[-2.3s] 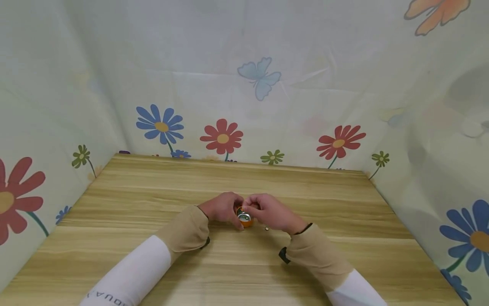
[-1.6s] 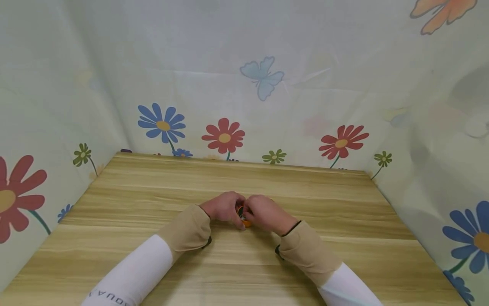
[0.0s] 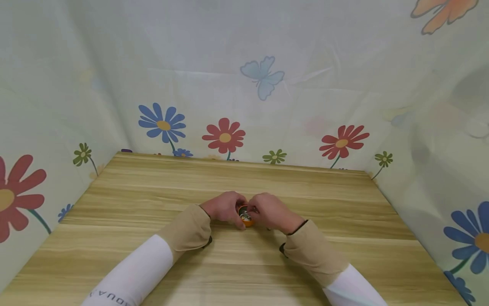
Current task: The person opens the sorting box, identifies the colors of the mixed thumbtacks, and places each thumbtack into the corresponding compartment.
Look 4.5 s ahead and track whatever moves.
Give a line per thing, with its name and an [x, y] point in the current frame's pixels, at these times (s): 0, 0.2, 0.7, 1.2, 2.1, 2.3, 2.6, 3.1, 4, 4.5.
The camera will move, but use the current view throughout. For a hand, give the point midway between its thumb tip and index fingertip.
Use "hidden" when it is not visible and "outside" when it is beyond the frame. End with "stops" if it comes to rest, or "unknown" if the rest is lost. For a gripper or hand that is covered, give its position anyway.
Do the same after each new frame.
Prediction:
blue thumbtack: [268, 229] [268, 229] hidden hidden [259, 212] [256, 209] [257, 208] [261, 207] [261, 208] [253, 200]
right hand: [254, 212] [260, 213] [272, 223] [273, 223] [263, 211] [261, 209] [261, 209] [265, 208] [264, 209] [259, 200]

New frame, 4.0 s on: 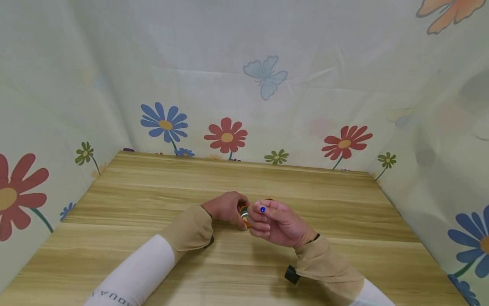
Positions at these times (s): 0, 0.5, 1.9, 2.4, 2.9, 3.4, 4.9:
blue thumbtack: [263, 209] [254, 200] hidden hidden hidden hidden hidden
round orange tin lid: hidden hidden hidden hidden hidden [267, 204] [255, 199]
right hand: [266, 210] [260, 200] [251, 215] [251, 215] [254, 209] [267, 205] [259, 200]

